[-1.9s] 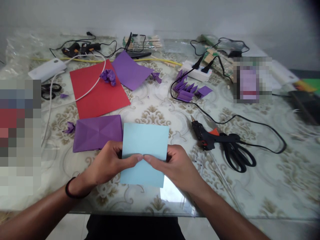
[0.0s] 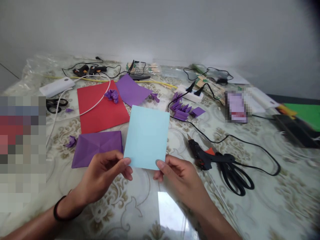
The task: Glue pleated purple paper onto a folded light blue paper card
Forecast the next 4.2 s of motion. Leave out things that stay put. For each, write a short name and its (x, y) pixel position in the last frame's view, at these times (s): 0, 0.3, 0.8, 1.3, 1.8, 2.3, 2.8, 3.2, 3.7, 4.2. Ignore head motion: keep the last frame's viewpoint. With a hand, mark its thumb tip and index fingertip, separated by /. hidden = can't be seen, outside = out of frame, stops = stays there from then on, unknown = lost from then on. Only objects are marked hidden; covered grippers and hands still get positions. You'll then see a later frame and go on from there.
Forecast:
light blue folded paper card: (147, 137) (143, 143) (141, 159) (143, 162) (152, 167) (147, 168) (145, 167) (150, 162) (154, 182) (151, 199)
left hand: (133, 159)/(130, 173) (123, 154)/(126, 166) (136, 172)/(133, 179) (134, 175)/(129, 185) (111, 182)/(109, 190) (112, 169)/(112, 170) (140, 188)/(136, 180) (127, 169)/(128, 169) (134, 175)/(132, 170) (137, 181)/(132, 181)
right hand: (156, 160)/(158, 176) (156, 162)/(160, 179) (149, 179)/(148, 151) (152, 179)/(147, 164) (184, 176)/(178, 180) (178, 186)/(171, 181) (173, 191)/(167, 187) (184, 184)/(173, 175) (177, 169)/(180, 174) (185, 197)/(180, 196)

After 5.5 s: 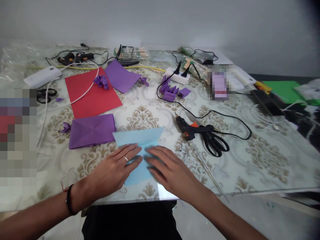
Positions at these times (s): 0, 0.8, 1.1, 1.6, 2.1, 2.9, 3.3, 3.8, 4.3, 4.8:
light blue folded paper card: (141, 149) (146, 142) stops
black hot glue gun with orange trigger: (186, 129) (186, 129) (186, 129) (186, 128) (175, 134) (151, 148) (150, 148) (151, 150) (152, 154) (153, 158)
left hand: (125, 165)/(141, 159) (126, 161)/(144, 152) (133, 164)/(143, 153) (134, 166)/(146, 157) (129, 152)/(133, 149) (128, 162)/(128, 164) (128, 162)/(128, 163) (128, 162)/(128, 163) (128, 162)/(128, 163) (127, 158)/(128, 155)
right hand: (150, 167)/(144, 160) (158, 160)/(151, 147) (175, 155)/(163, 144) (196, 134)/(187, 126) unknown

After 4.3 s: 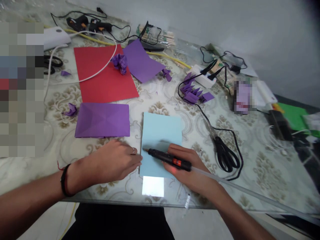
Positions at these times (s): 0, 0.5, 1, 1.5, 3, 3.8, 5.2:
black hot glue gun with orange trigger: (171, 159) (172, 165) (174, 175) (176, 183) (182, 187) (203, 192) (229, 196)
left hand: (139, 161)/(137, 161) (137, 156)/(137, 153) (138, 158)/(136, 154) (137, 159)/(132, 155) stops
right hand: (164, 160)/(172, 169) (167, 166)/(175, 174) (167, 173)/(178, 180) (169, 178)/(183, 186) (173, 183)/(180, 190) (190, 186)/(202, 195) (209, 189)/(224, 201)

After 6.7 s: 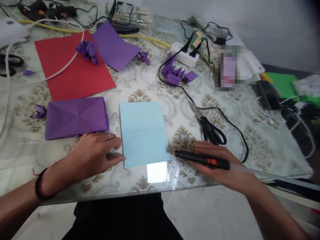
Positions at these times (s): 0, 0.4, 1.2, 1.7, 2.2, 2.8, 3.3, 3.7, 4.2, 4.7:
black hot glue gun with orange trigger: (203, 159) (201, 153) (199, 146) (197, 140) (195, 137) (193, 140) (185, 152) (173, 164) (162, 174) (159, 175)
right hand: (192, 159)/(192, 152) (188, 154)/(189, 152) (182, 145)/(191, 151) (183, 140)/(191, 146) (182, 138)/(191, 145) (178, 141)/(186, 143) (176, 151)/(183, 159) (166, 161)/(172, 168) (160, 167)/(167, 177) (158, 169)/(159, 174)

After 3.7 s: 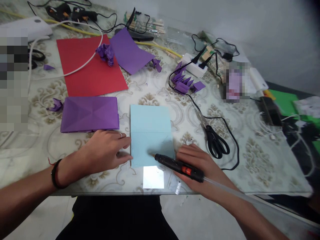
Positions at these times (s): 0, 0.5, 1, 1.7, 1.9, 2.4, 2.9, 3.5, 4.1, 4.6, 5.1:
black hot glue gun with orange trigger: (181, 167) (168, 176) (166, 177) (170, 176) (175, 173) (187, 164) (183, 149) (159, 137) (165, 143) (185, 157) (197, 164)
right hand: (174, 164)/(179, 171) (167, 169)/(174, 179) (164, 171)/(166, 176) (167, 169)/(173, 177) (171, 166)/(177, 176) (180, 162)/(188, 168) (172, 149)/(180, 155) (152, 140)/(166, 144) (161, 146)/(172, 149) (179, 159)/(188, 166) (186, 164)/(194, 170)

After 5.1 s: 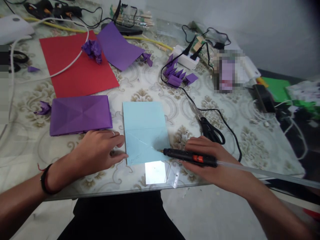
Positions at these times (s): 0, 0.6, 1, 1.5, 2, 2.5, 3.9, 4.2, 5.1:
black hot glue gun with orange trigger: (191, 157) (165, 143) (157, 139) (160, 140) (179, 152) (195, 159) (210, 166) (207, 161) (199, 99)
left hand: (124, 152)/(116, 148) (124, 152)/(117, 148) (124, 152)/(117, 148) (124, 153)/(116, 148) (123, 151)/(116, 148) (123, 152)/(115, 148) (123, 151)/(115, 148) (123, 151)/(115, 149) (135, 114)/(134, 97)
right hand: (181, 157)/(190, 163) (157, 146)/(165, 150) (151, 141)/(158, 145) (156, 143)/(163, 148) (172, 152)/(178, 157) (183, 158)/(188, 162) (193, 164)/(202, 171) (193, 161)/(198, 164) (197, 98)/(191, 116)

